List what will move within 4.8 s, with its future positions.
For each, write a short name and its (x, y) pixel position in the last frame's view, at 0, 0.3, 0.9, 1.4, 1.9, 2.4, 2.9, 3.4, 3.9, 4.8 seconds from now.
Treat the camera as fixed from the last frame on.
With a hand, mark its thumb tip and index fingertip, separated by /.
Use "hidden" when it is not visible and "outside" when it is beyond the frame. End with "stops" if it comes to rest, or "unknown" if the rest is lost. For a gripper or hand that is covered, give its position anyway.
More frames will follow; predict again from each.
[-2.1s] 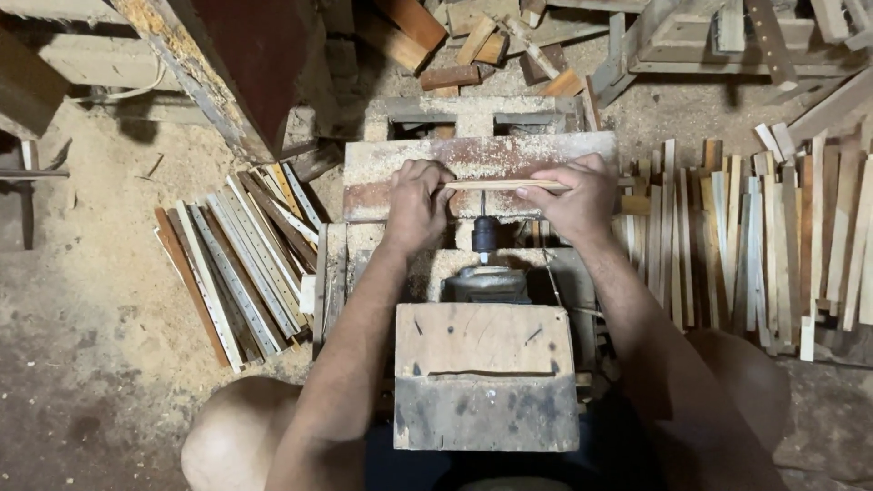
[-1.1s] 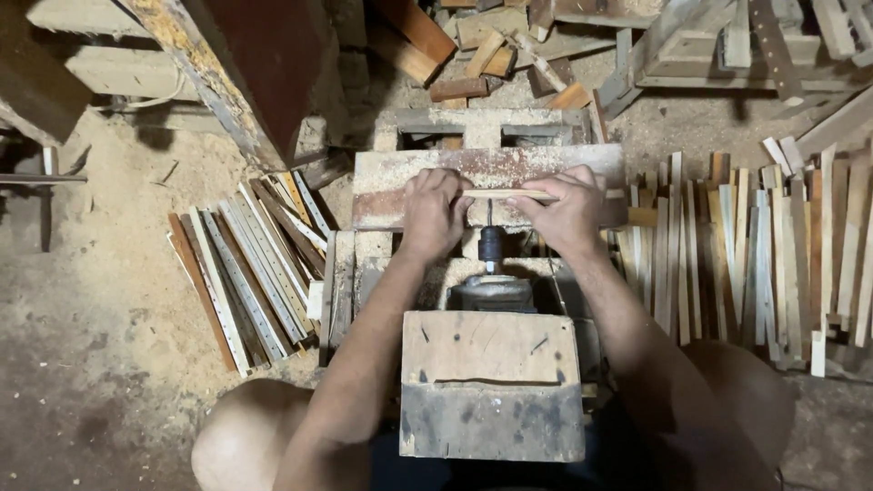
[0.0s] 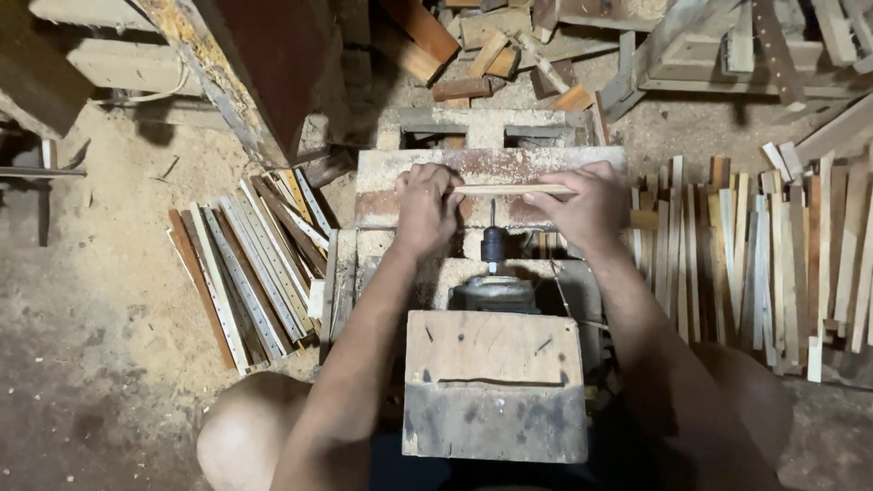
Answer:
pale wooden strip with holes: (502, 190) (494, 194) (492, 201) (483, 191) (474, 195) (472, 203) (461, 193) (458, 194) (456, 202) (441, 193)
right hand: (534, 196)/(545, 178) (527, 201)/(537, 181) (529, 208)/(538, 193) (528, 201)/(538, 175) (526, 202)/(532, 189) (524, 208)/(529, 195) (524, 202)/(530, 186) (521, 203)/(527, 189) (521, 209)/(526, 197) (518, 202)/(520, 189)

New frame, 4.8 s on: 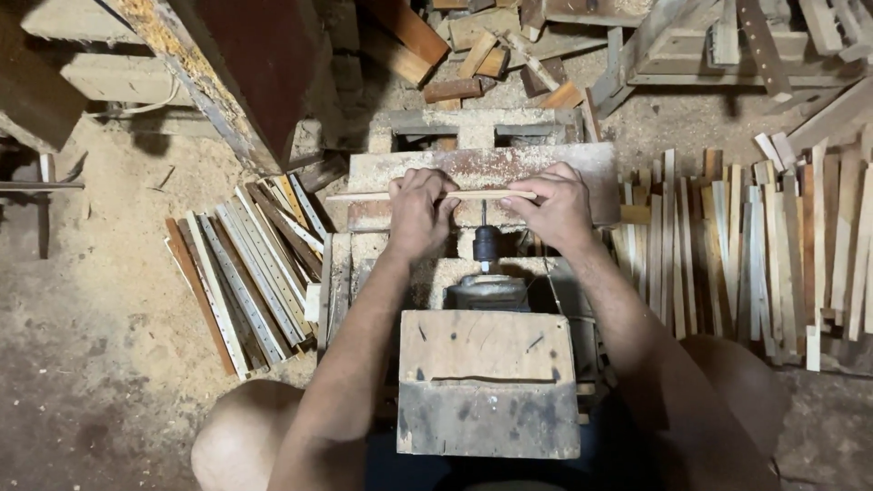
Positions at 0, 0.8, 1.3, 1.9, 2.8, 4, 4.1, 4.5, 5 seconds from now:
pale wooden strip with holes: (432, 195) (418, 193) (414, 195) (412, 202) (399, 197) (385, 204) (376, 218) (283, 256) (251, 270)
left hand: (457, 203)/(451, 198) (442, 199)/(437, 192) (456, 202)/(453, 199) (455, 207)/(452, 204) (458, 202)/(457, 198) (378, 212)/(378, 202) (371, 226)/(374, 221) (286, 269)/(292, 262) (258, 275)/(261, 281)
right hand: (509, 201)/(511, 188) (510, 199)/(513, 180) (509, 200)/(510, 189) (509, 205)/(509, 193) (503, 199)/(500, 188) (485, 198)/(482, 173) (469, 179)/(466, 161) (268, 233)/(284, 230) (256, 278)/(264, 282)

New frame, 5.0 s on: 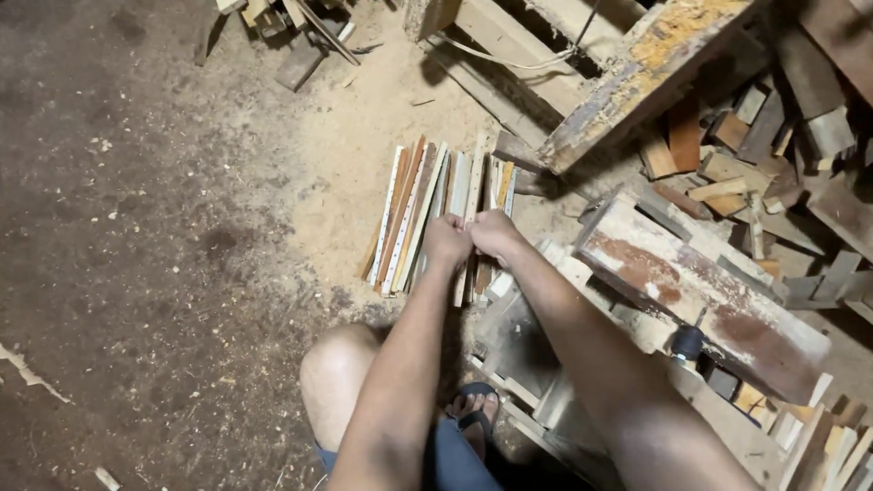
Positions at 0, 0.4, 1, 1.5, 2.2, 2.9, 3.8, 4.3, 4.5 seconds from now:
left hand: (471, 229)/(467, 234) (478, 225)/(469, 218) (682, 270)/(679, 246) outside outside outside outside outside outside
right hand: (470, 230)/(468, 236) (468, 220)/(475, 210) (759, 291)/(742, 264) outside outside/(768, 487) outside outside outside outside

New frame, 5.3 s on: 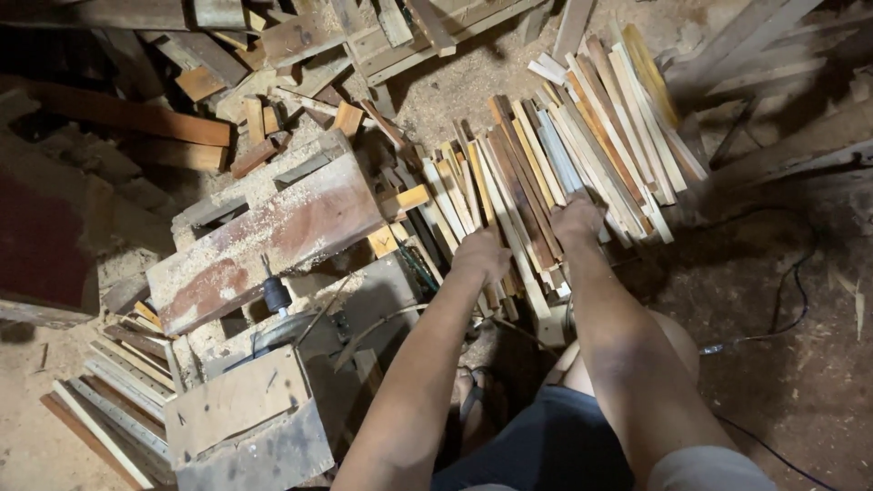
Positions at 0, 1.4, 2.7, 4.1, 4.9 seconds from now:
orange-brown wooden strip: hidden (505, 219) (480, 211) (548, 183) (559, 173)
pale blue wooden strip: (567, 172) (566, 173) (517, 175) (579, 192) hidden
left hand: (514, 257)/(497, 243) (511, 237)/(506, 237) (486, 232)/(483, 234) (549, 208)/(546, 211) (563, 188)/(559, 191)
right hand: (551, 213)/(561, 215) (575, 217)/(577, 219) (517, 208)/(526, 200) (579, 180)/(588, 172) (636, 174)/(666, 149)

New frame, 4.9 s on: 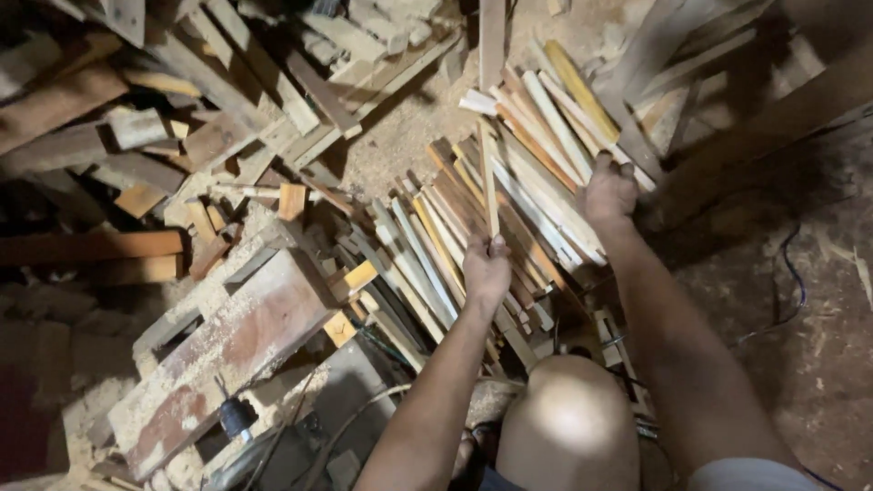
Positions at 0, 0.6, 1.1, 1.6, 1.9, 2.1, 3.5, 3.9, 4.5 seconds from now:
orange-brown wooden strip: (492, 218) (440, 227) (451, 213) (435, 223) (452, 217) (451, 227) (437, 232) (434, 258) (431, 290)
small bunch of pale wooden strips: (573, 136) (486, 254) (445, 287) (445, 287) hidden hidden hidden hidden hidden
bunch of orange and cream wooden strips: hidden (545, 169) (538, 162) (512, 199) (433, 293) stops
bunch of yellow and white wooden strips: hidden hidden hidden hidden (527, 178) (527, 180) (514, 206) (462, 250) (439, 304)
left hand: (500, 235)/(498, 235) (456, 263)/(455, 259) (467, 248)/(473, 250) (452, 259)/(455, 261) (463, 249)/(472, 251) (464, 252)/(471, 254) (452, 263)/(459, 262) (455, 280)/(447, 279) (447, 298)/(440, 288)
right hand: (582, 189)/(605, 159) (504, 285)/(502, 273) (538, 216)/(584, 179) (510, 253)/(533, 225) (495, 280)/(493, 263) (550, 212)/(566, 192) (517, 244)/(537, 227) (481, 252)/(487, 246) (475, 255)/(471, 236)

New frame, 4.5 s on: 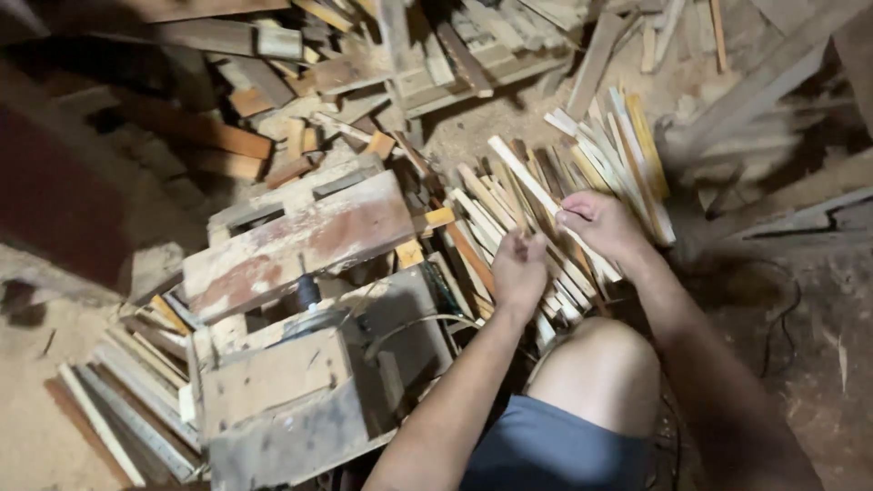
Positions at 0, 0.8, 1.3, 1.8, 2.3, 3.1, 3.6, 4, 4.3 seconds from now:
orange-brown wooden strip: (522, 229) (299, 275) (286, 266) (298, 184) (378, 220) (366, 213) (363, 217) (369, 220) (371, 220)
white wooden strip: (554, 209) (301, 284) (289, 273) (305, 188) hidden hidden hidden hidden hidden
left hand: (539, 235)/(526, 234) (190, 315)/(169, 299) (200, 305)/(195, 295) (242, 276)/(242, 262) (267, 272)/(254, 253) (295, 254)/(293, 248) (297, 256)/(293, 252) stops
right hand: (564, 215)/(563, 201) (388, 266)/(383, 247) (360, 275)/(366, 252) (284, 192)/(288, 157) (345, 237)/(332, 226) (327, 237)/(332, 226) (322, 242)/(328, 231) (337, 245)/(340, 234) (334, 247)/(338, 234)

